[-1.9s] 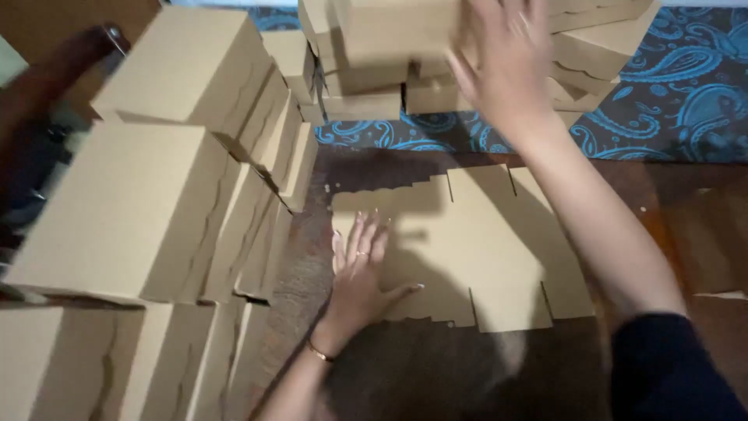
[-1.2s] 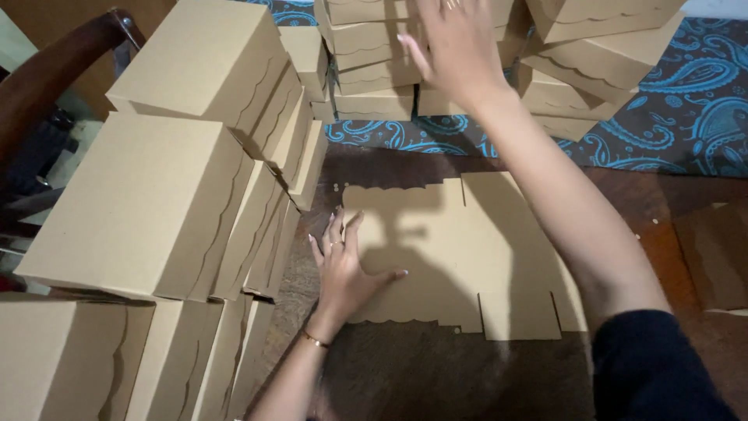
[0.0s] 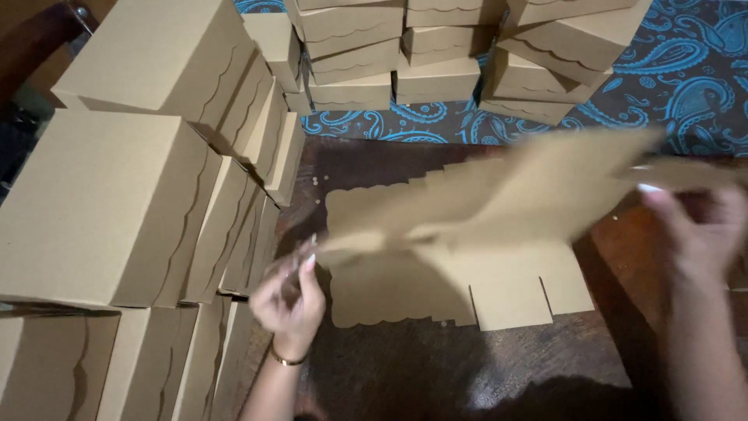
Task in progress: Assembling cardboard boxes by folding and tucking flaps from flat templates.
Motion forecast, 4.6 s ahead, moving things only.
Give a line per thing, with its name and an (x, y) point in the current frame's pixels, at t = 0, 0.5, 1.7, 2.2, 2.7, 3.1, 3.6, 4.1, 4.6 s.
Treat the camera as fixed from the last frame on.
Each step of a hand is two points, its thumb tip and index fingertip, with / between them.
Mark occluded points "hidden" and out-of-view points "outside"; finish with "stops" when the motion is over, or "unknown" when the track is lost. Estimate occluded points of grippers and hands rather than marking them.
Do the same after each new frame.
scalloped cardboard box template: (491, 216) (450, 280) (434, 219) (443, 227) (462, 253) (471, 266) (463, 273) (452, 267) (460, 246)
left hand: (316, 261)/(288, 262) (277, 254)/(322, 219) (367, 151)/(347, 117) (390, 161)/(395, 137) (366, 175)/(412, 150) (417, 207)/(424, 148) (409, 185)/(417, 153) (393, 171)/(384, 197) (354, 175)/(362, 188)
right hand: (648, 194)/(671, 184) (572, 371)/(539, 368) (554, 104)/(521, 96) (559, 131)/(535, 133) (530, 115)/(575, 151) (521, 154)/(514, 163) (517, 160)/(510, 173) (529, 150)/(541, 180) (569, 108)/(594, 154)

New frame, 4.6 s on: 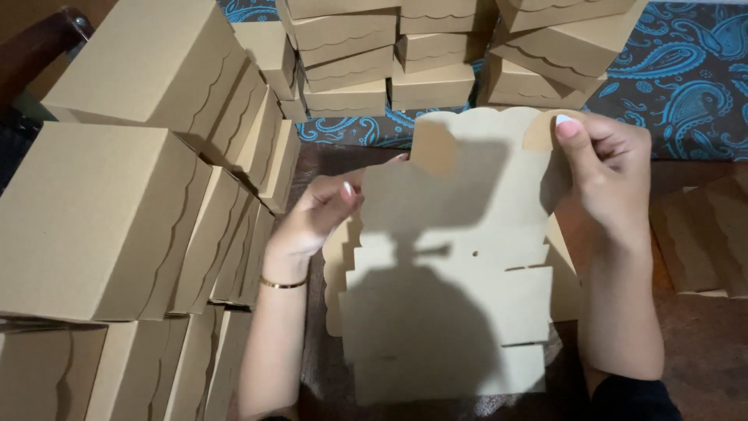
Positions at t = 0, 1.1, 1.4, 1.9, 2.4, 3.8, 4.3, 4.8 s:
scalloped cardboard box template: (453, 257) (419, 283) (419, 292) (439, 288) (450, 297) (445, 308) stops
left hand: (347, 186)/(355, 198) (375, 215)/(350, 160) (381, 242)/(351, 190) (376, 236)/(342, 199) (437, 291)/(429, 238) (439, 299)/(435, 250) (438, 300)/(433, 248) (412, 275)/(368, 221)
right hand: (561, 119)/(588, 165) (482, 134)/(487, 116) (482, 219)/(491, 187) (490, 237)/(498, 190) (494, 238)/(502, 199) (428, 241)/(437, 204) (444, 290)/(455, 246) (445, 295)/(459, 246)

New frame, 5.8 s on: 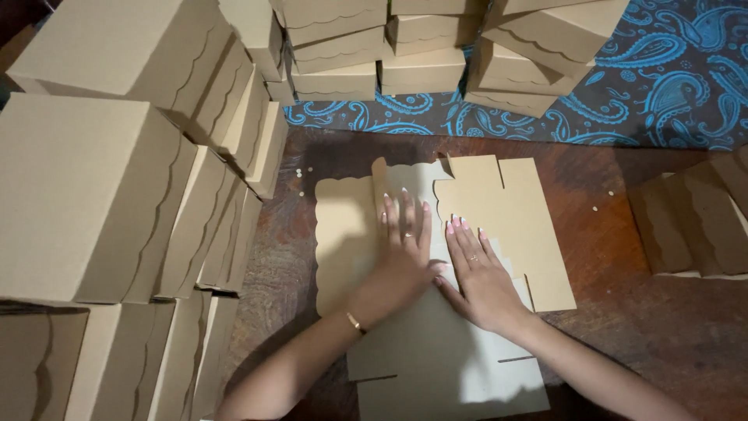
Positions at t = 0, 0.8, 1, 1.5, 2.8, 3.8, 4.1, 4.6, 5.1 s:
scalloped cardboard box template: (432, 292) (431, 291) (430, 290) (431, 274) (426, 254) (421, 256) stops
left hand: (444, 268)/(422, 205) (444, 264)/(398, 198) (447, 302)/(404, 227) (420, 288)/(382, 217) (415, 250)/(420, 219) (419, 257)/(413, 215) (379, 238)/(348, 210) (370, 229)/(337, 198) (400, 242)/(373, 196)
right hand: (434, 280)/(447, 230) (434, 280)/(448, 229) (435, 281)/(448, 231) (472, 241)/(497, 195) (453, 231)/(455, 185) (416, 270)/(430, 215) stops

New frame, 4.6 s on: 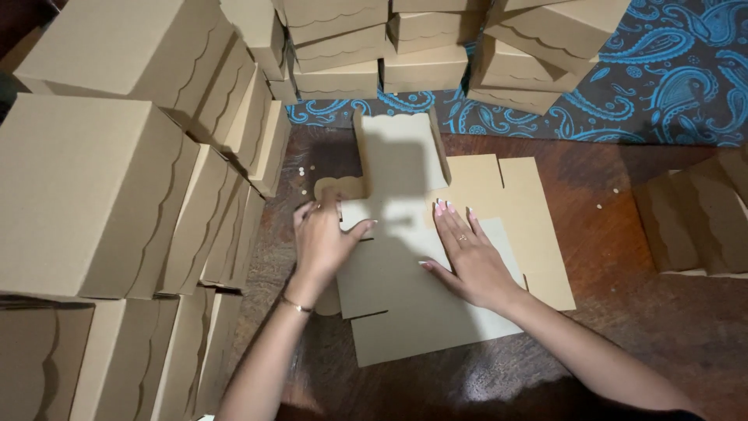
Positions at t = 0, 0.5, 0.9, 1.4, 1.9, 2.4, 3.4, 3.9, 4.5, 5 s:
scalloped cardboard box template: (418, 251) (421, 252) (423, 248) (425, 249) (427, 249) (427, 245) (425, 250) (421, 247) (421, 248) (417, 228)
flat brown cardboard template: (503, 208) (503, 208) (503, 208) (503, 208) (508, 202) (494, 190) (495, 225) stops
left hand: (371, 226)/(338, 195) (401, 239)/(374, 192) (426, 260)/(396, 213) (426, 258)/(398, 212) (425, 258)/(396, 213) (425, 257)/(396, 212) (425, 258)/(396, 213) (426, 260)/(396, 211) (435, 277)/(395, 204) (425, 248)/(388, 193)
right hand: (419, 263)/(434, 213) (420, 266)/(434, 214) (429, 257)/(433, 213) (530, 183)/(538, 168) (545, 154)/(543, 158) (531, 180)/(518, 168) (477, 201)/(508, 150) (432, 252)/(440, 206) (478, 217)/(497, 214) (514, 185)/(500, 178)

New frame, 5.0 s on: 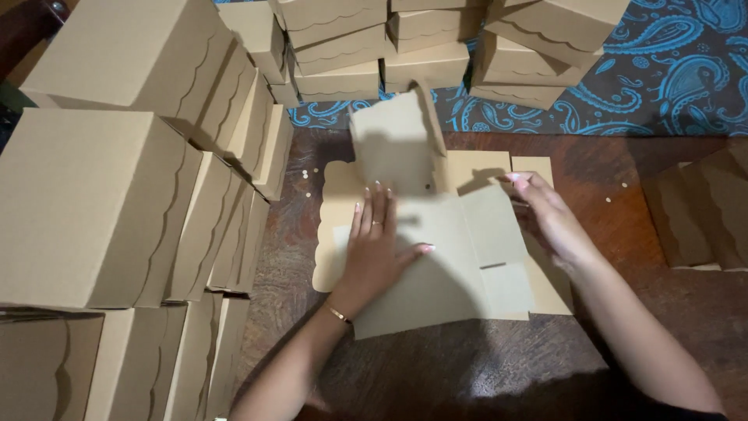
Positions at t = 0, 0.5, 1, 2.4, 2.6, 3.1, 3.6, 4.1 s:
scalloped cardboard box template: (421, 228) (406, 231) (403, 230) (406, 232) (406, 233) (407, 234) (406, 231) (409, 228)
left hand: (430, 249)/(391, 194) (426, 240)/(386, 191) (367, 254)/(329, 209) (375, 259)/(332, 220) (374, 257)/(334, 220) (375, 254)/(343, 225) (389, 273)/(344, 228) (432, 298)/(412, 240)
right hand: (518, 183)/(505, 176) (432, 251)/(449, 191) (414, 261)/(433, 218) (411, 268)/(430, 219) (412, 267)/(431, 220) (412, 269)/(430, 219) (412, 270)/(429, 216) (424, 265)/(430, 219)

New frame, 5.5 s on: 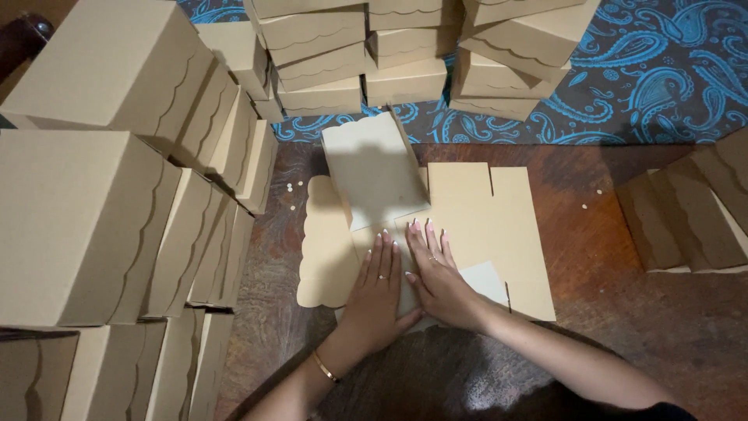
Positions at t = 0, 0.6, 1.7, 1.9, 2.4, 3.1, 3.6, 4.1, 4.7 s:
left hand: (425, 307)/(397, 246) (425, 306)/(397, 246) (425, 307)/(397, 246) (424, 307)/(397, 246) (426, 307)/(397, 245) (416, 300)/(398, 245) (414, 300)/(397, 244) (377, 346)/(341, 268) (368, 347)/(338, 288)
right hand: (412, 273)/(408, 227) (411, 274)/(409, 227) (412, 276)/(409, 227) (413, 276)/(408, 228) (412, 277)/(408, 228) (402, 280)/(407, 227) (402, 282)/(405, 228) (458, 311)/(469, 252) (461, 325)/(475, 275)

